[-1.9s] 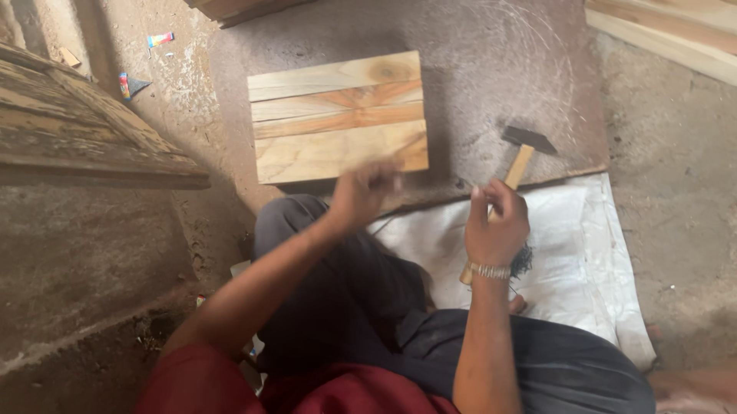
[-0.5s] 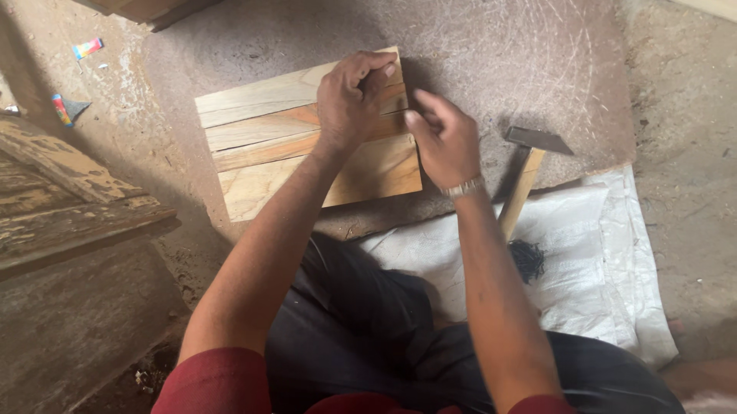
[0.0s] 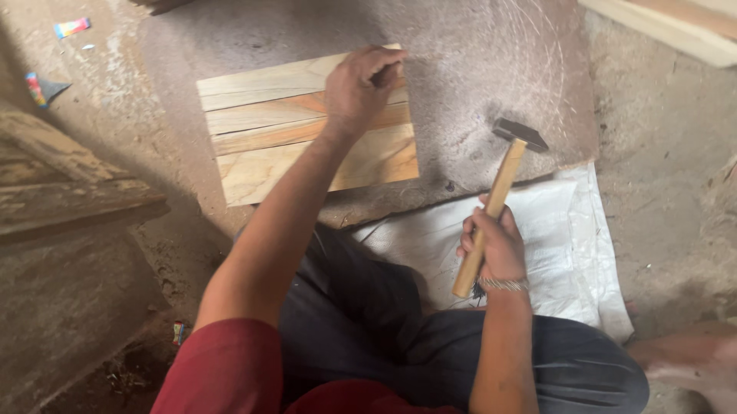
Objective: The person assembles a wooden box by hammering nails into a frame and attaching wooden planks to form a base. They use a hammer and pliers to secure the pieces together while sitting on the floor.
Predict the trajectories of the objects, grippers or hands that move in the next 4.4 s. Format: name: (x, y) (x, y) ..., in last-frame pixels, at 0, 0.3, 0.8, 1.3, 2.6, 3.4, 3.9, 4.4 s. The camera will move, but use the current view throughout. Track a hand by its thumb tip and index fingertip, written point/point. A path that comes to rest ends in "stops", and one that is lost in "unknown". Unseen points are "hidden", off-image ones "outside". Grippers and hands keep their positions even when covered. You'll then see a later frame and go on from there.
wooden-handled hammer: (503, 184) (472, 175) (429, 100) (440, 99) (622, 262) (487, 124) (520, 199) (529, 208)
left hand: (399, 61)/(402, 53) (397, 69)/(401, 36) (399, 79)/(372, 7) (376, 73)/(355, 9) (380, 70)/(360, 25) (372, 60)/(360, 23) (426, 152)/(409, 147) (474, 292)/(471, 280)
right hand: (478, 208)/(480, 201) (459, 213)/(495, 181) (443, 158)/(471, 110) (446, 166)/(475, 118) (499, 171)/(527, 127) (457, 199)/(490, 165) (504, 217)/(523, 187) (506, 224)/(527, 194)

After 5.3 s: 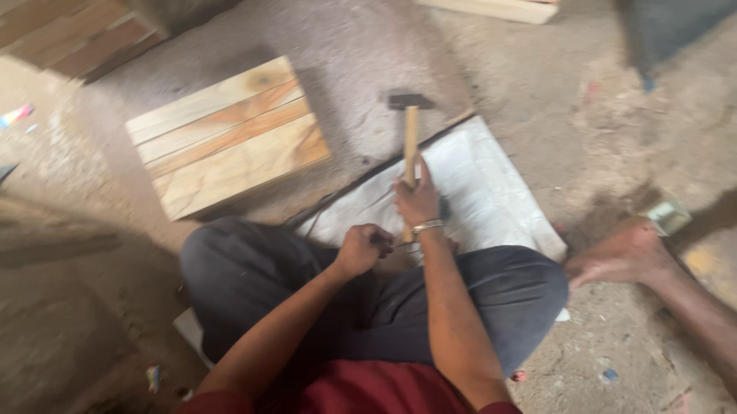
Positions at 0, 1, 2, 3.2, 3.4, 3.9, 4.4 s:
wooden-handled hammer: (411, 149) (406, 133) (403, 136) (369, 55) (465, 99) (495, 157) (395, 137)
left hand: (386, 239)/(391, 236) (306, 170)/(307, 162) (298, 83)/(300, 75) (294, 93)/(255, 52) (290, 94)/(258, 56) (286, 92)/(261, 61) (286, 88)/(262, 65)
right hand: (396, 178)/(422, 151) (303, 87)/(310, 84) (401, 170)/(404, 158) (379, 145)/(388, 105) (364, 163)/(370, 128) (362, 163)/(371, 129) (392, 191)/(414, 158)

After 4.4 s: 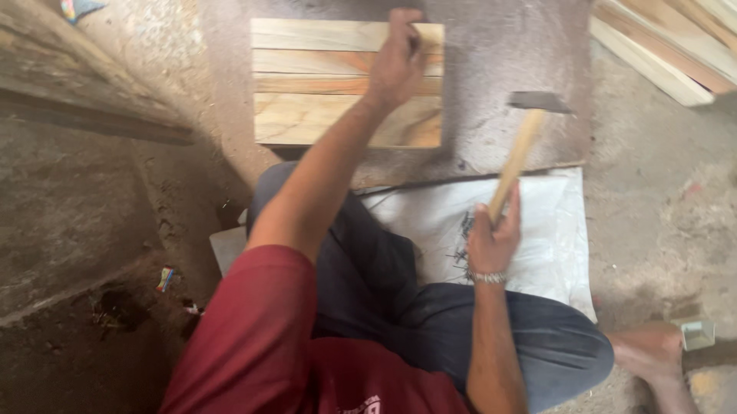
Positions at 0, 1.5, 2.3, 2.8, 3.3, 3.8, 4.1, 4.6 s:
wooden-handled hammer: (517, 159) (511, 166) (528, 154) (509, 125) (502, 114) (483, 119) (475, 122) (589, 161)
left hand: (420, 50)/(413, 14) (425, 97)/(429, 83) (442, 62)/(448, 60) (434, 80)/(446, 52) (429, 80)/(426, 22) (427, 79)/(423, 27) (418, 76)/(417, 33) (413, 69)/(412, 31)
right hand: (479, 207)/(517, 186) (487, 197)/(512, 177) (498, 190)/(521, 171) (478, 196)/(511, 167) (469, 181)/(502, 148) (520, 204)/(552, 176) (468, 187)/(487, 162) (502, 225)/(543, 208)

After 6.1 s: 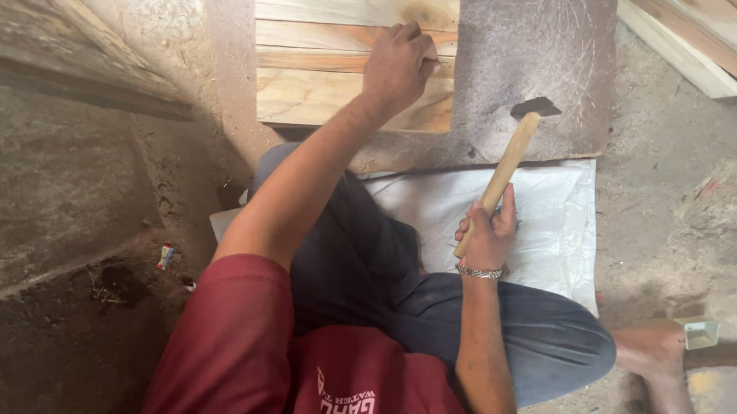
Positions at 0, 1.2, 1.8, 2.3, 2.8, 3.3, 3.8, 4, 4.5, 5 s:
wooden-handled hammer: (508, 164) (517, 162) (507, 154) (478, 108) (521, 87) (597, 104) (557, 127) (532, 161) (518, 176) (525, 173)
left hand: (433, 65)/(426, 58) (447, 56)/(456, 51) (449, 65)/(460, 57) (438, 70)/(438, 6) (438, 70)/(434, 6) (433, 69)/(438, 21) (428, 66)/(430, 19) (431, 65)/(435, 21) (467, 264)/(469, 249) (460, 241)/(455, 235)
right hand: (475, 203)/(507, 183) (485, 203)/(510, 183) (480, 202)/(510, 179) (470, 177)/(494, 144) (502, 178)/(526, 149) (495, 174)/(516, 149) (497, 198)/(534, 180) (496, 211)/(535, 191) (502, 207)/(520, 186) (507, 204)/(522, 183)

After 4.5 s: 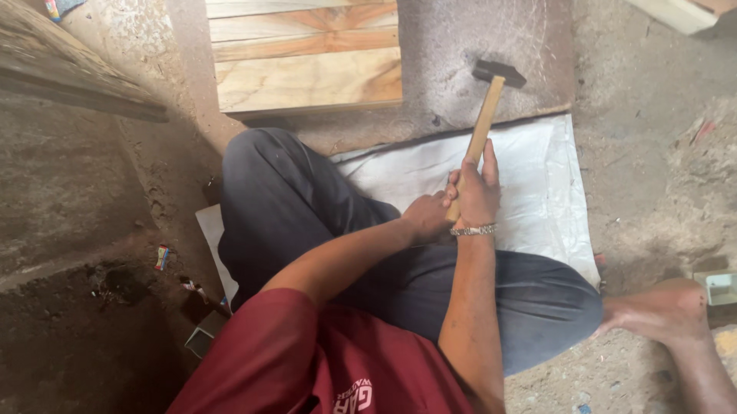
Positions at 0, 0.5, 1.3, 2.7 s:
wooden-handled hammer: (481, 129) (489, 124) (493, 121) (427, 107)
left hand: (451, 228)/(452, 213) (443, 207)/(439, 203) (404, 57)/(406, 55) (403, 72)/(399, 19)
right hand: (467, 160)/(487, 140) (470, 155)/(487, 136) (475, 152)/(493, 134) (429, 167)/(447, 131)

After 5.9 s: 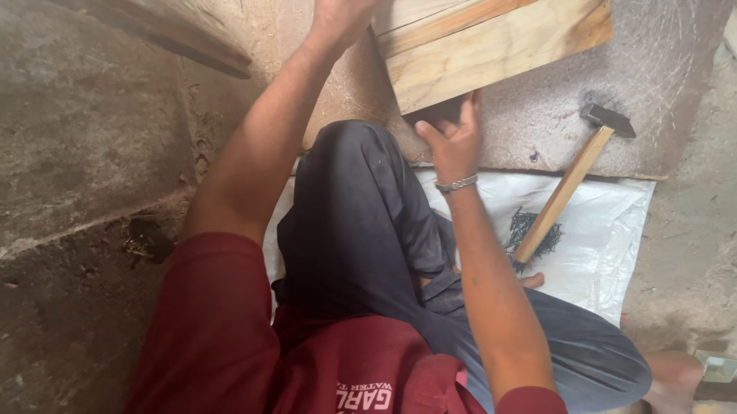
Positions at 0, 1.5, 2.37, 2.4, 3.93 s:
wooden plank box: (484, 29) (484, 102) (473, 92) (474, 92) (460, 93)
left hand: outside/(368, 1) (544, 101)/(548, 64) (527, 80)/(531, 48) (531, 85)/(529, 48) (519, 125)/(521, 79)
right hand: (422, 123)/(467, 83) (458, 201)/(501, 188) (478, 184)/(504, 175) (478, 184)/(504, 175) (547, 195)/(551, 184)

